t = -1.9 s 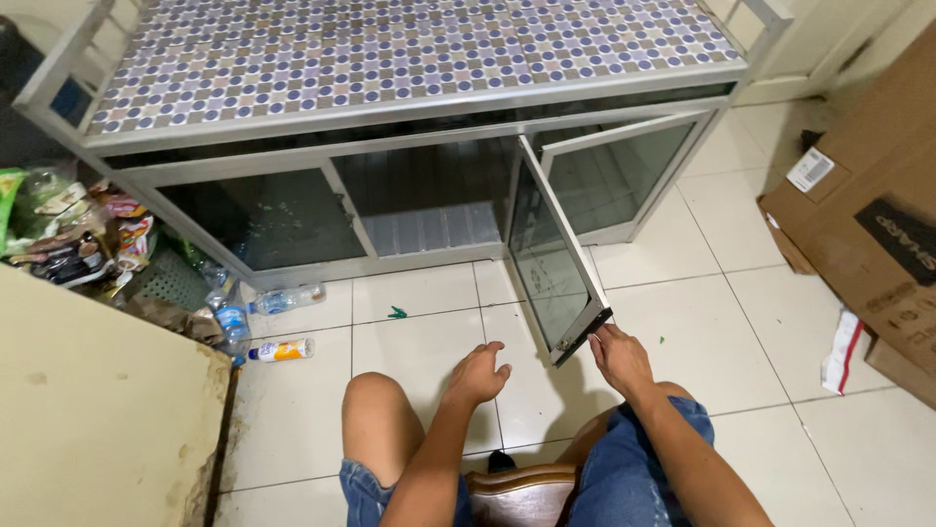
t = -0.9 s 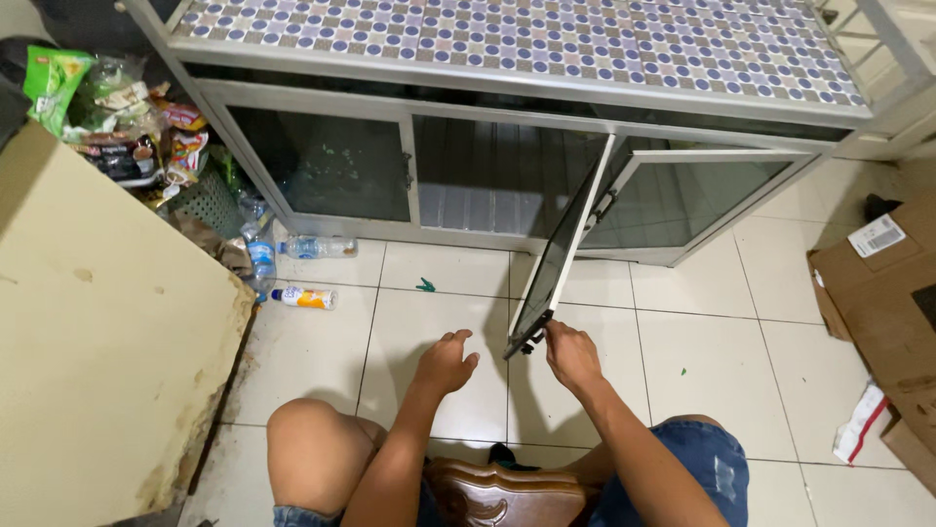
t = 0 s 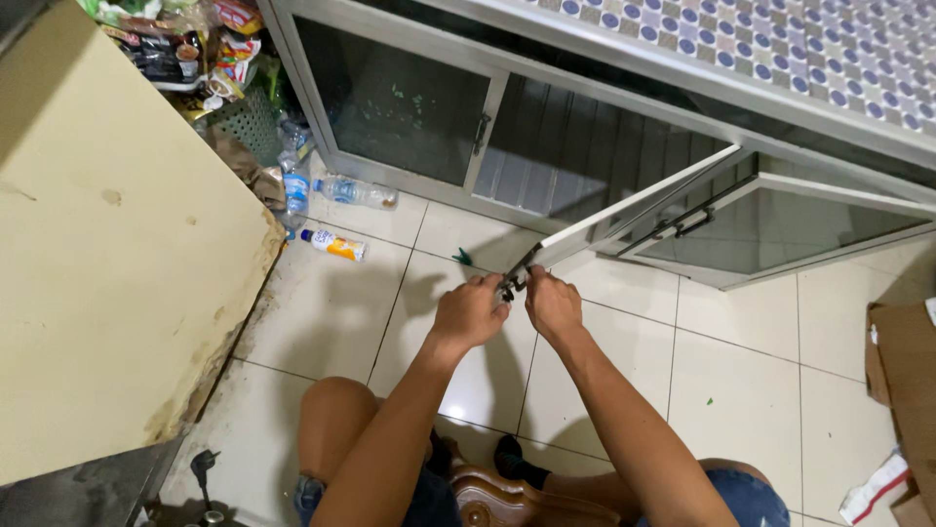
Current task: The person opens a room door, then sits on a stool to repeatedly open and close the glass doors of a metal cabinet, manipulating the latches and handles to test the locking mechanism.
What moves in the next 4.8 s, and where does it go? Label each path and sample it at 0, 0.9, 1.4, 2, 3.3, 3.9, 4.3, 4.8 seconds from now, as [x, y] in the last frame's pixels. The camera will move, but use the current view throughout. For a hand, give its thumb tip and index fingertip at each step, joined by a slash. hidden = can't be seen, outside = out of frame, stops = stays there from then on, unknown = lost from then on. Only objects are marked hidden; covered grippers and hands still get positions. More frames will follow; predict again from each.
glass cabinet door with black edge strip: [607, 234] [600, 210] [596, 186] [609, 163] [608, 141] stops
left hand: [504, 308]/[497, 281] [497, 290]/[483, 263] [483, 265]/[470, 239] [486, 270]/[473, 248] [492, 271]/[480, 253] [492, 269]/[480, 252] [492, 266]/[479, 250] [496, 263]/[484, 246]
right hand: [530, 278]/[534, 279] [510, 242]/[517, 246] [495, 205]/[503, 210] [500, 162]/[508, 171] [507, 128]/[519, 137] stops

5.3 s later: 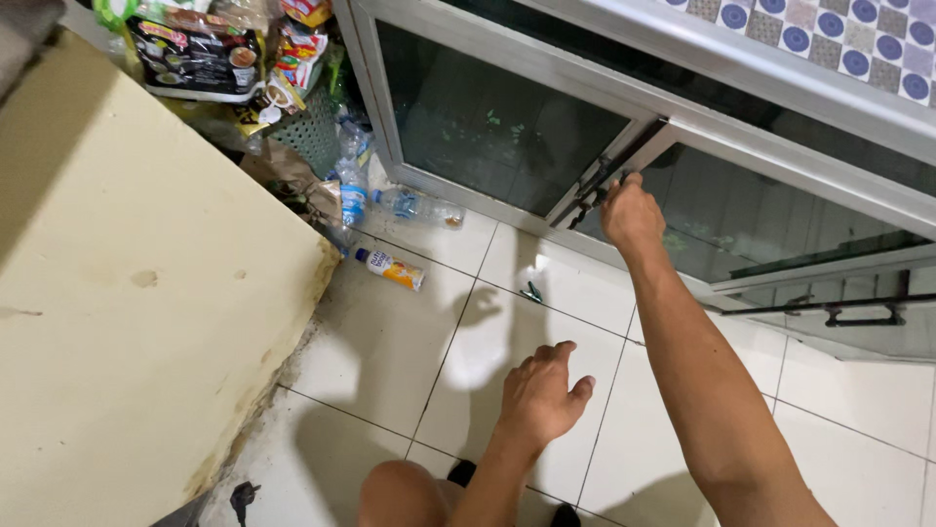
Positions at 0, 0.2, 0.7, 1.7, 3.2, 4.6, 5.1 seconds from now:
glass cabinet door with black edge strip: [772, 217] [770, 220] [777, 227] [762, 295] [885, 499] [929, 472] outside
left hand: [586, 381]/[566, 345] [576, 379]/[557, 345] [571, 374]/[551, 339] [594, 432]/[575, 391] outside outside outside
right hand: [616, 180]/[626, 191] [615, 180]/[627, 190] [618, 193]/[632, 198] [609, 298]/[618, 293] [734, 526]/[733, 505] outside outside

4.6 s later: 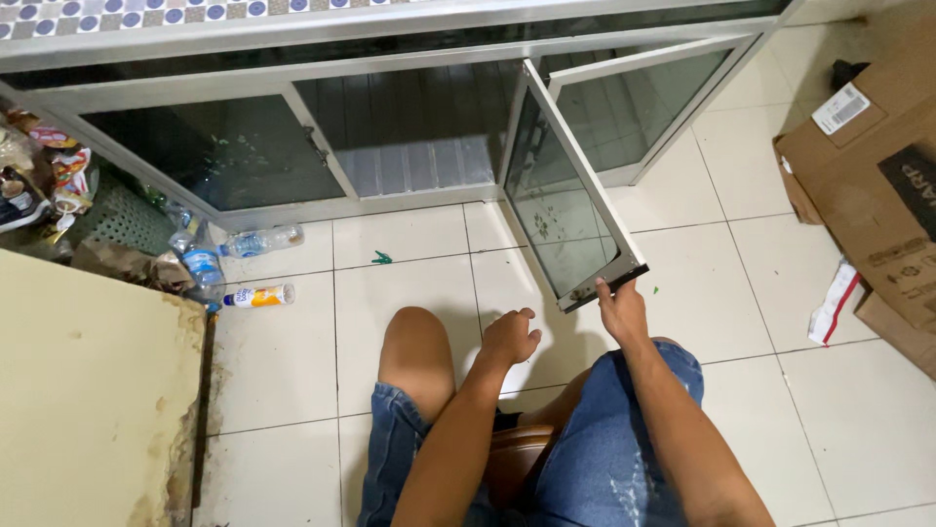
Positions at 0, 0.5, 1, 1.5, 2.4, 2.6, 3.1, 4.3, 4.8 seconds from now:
glass cabinet door with black edge strip: [563, 198] [572, 192] [585, 191] [587, 192] [579, 187] [581, 189] [589, 193] stops
left hand: [537, 333]/[530, 315] [552, 298]/[547, 283] [503, 277]/[500, 257] [489, 281]/[485, 265] [486, 283]/[482, 271] [484, 285]/[479, 270] [465, 293]/[448, 256] [354, 347]/[313, 311] [346, 301]/[321, 277]
right hand: [600, 282]/[620, 275] [628, 266]/[636, 266] [646, 260]/[660, 260] [657, 262]/[671, 257] [643, 263]/[673, 266] [636, 267]/[669, 269] [613, 275]/[637, 266] [403, 315]/[413, 279] [380, 250]/[390, 222]

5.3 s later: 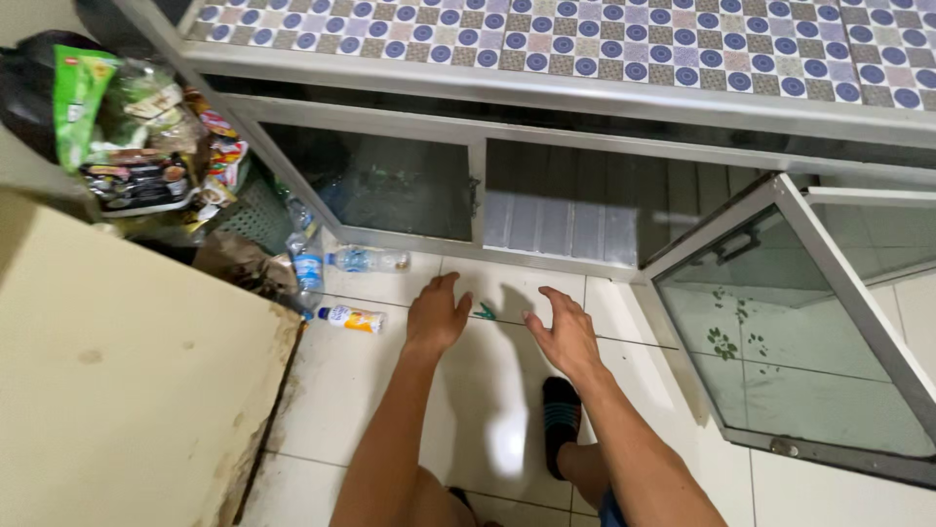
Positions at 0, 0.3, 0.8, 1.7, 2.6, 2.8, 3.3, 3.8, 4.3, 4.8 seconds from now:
aluminium-framed glass cabinet door: [380, 181] [380, 181] [384, 182] [374, 184] [344, 224] [338, 227] [319, 234] [298, 256] [283, 263] [275, 265]
left hand: [467, 296]/[454, 274] [481, 238]/[468, 220] [484, 187]/[475, 193] [471, 221]/[464, 228] [413, 308]/[413, 301] [390, 323]/[393, 309] [351, 350]/[356, 329] [292, 362]/[299, 344] [290, 368]/[261, 353] [249, 354]/[238, 348]
right hand: [526, 316]/[544, 292] [530, 307]/[543, 285] [525, 317]/[534, 296] [515, 311]/[524, 290] [478, 334]/[487, 311] [468, 341]/[476, 319] [461, 350]/[470, 331] [451, 355]/[461, 337] [438, 359]/[446, 341] [434, 359]/[442, 341]

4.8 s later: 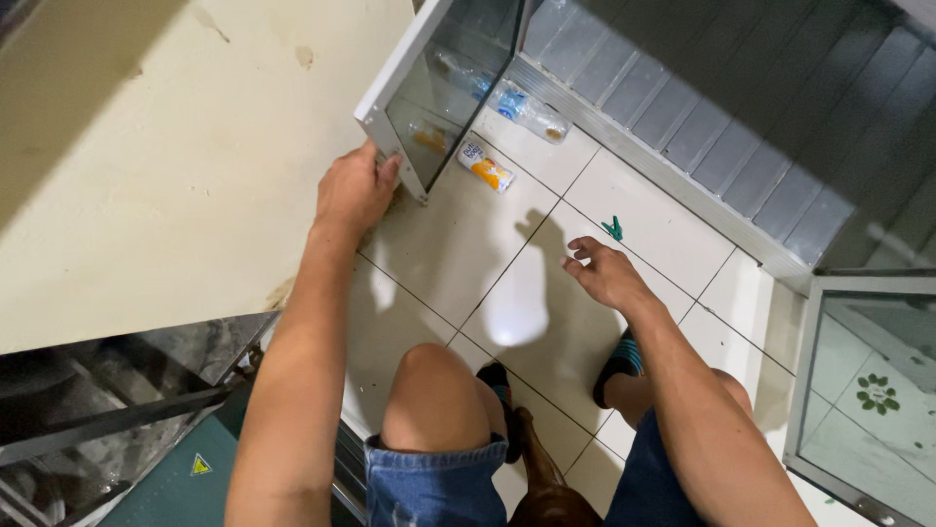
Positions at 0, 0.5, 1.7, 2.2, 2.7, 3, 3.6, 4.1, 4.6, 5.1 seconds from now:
aluminium-framed glass cabinet door: [450, 73] [430, 74] [432, 43] [432, 59] [459, 57] [491, 67] [553, 69] [583, 54] [607, 65] [642, 63]
left hand: [396, 160]/[385, 148] [368, 149]/[355, 155] [356, 152]/[351, 153] [360, 160]/[358, 157] [401, 191]/[391, 176] [452, 208]/[431, 200] [555, 214]/[535, 198] [602, 205]/[588, 188] [635, 177]/[625, 172] [677, 157]/[663, 156]
right hand: [563, 262]/[573, 247] [568, 265]/[579, 251] [587, 273]/[594, 257] [615, 272]/[623, 257] [631, 274]/[641, 259] [637, 278]/[647, 260] [650, 275]/[660, 259] [656, 267]/[666, 251] [649, 266]/[655, 249] [645, 267]/[650, 249]

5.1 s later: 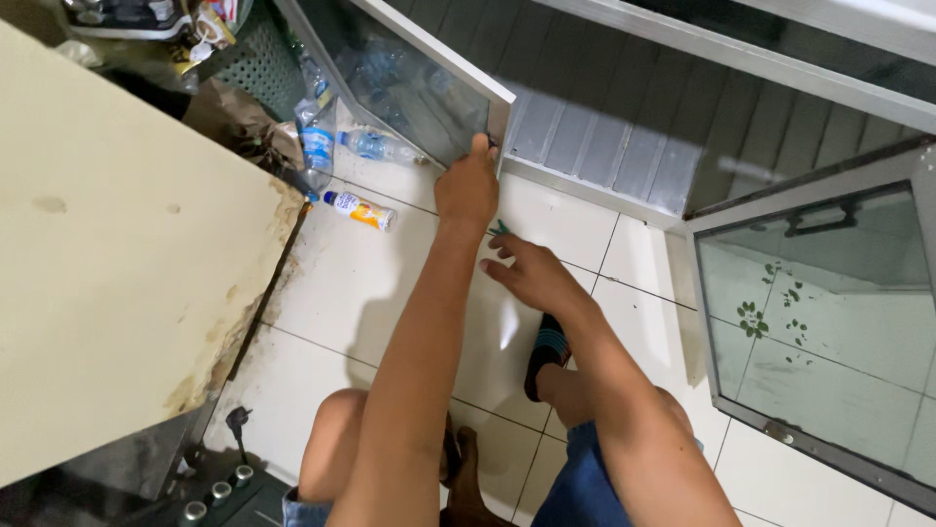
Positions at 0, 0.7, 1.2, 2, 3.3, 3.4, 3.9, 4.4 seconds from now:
aluminium-framed glass cabinet door: [402, 81] [424, 67] [429, 65] [423, 62] [407, 41] stops
left hand: [491, 153]/[482, 155] [524, 89]/[513, 92] [529, 78]/[516, 80] [526, 83]/[512, 90] [515, 324]/[514, 309] [515, 336]/[511, 322] [547, 359]/[543, 344] [557, 434]/[552, 410]
right hand: [483, 265]/[493, 245] [502, 250]/[513, 233] [506, 256]/[515, 236] [526, 262]/[538, 247] [544, 309]/[566, 266] [562, 322]/[588, 274] [616, 422]/[640, 379] [680, 497]/[715, 463]

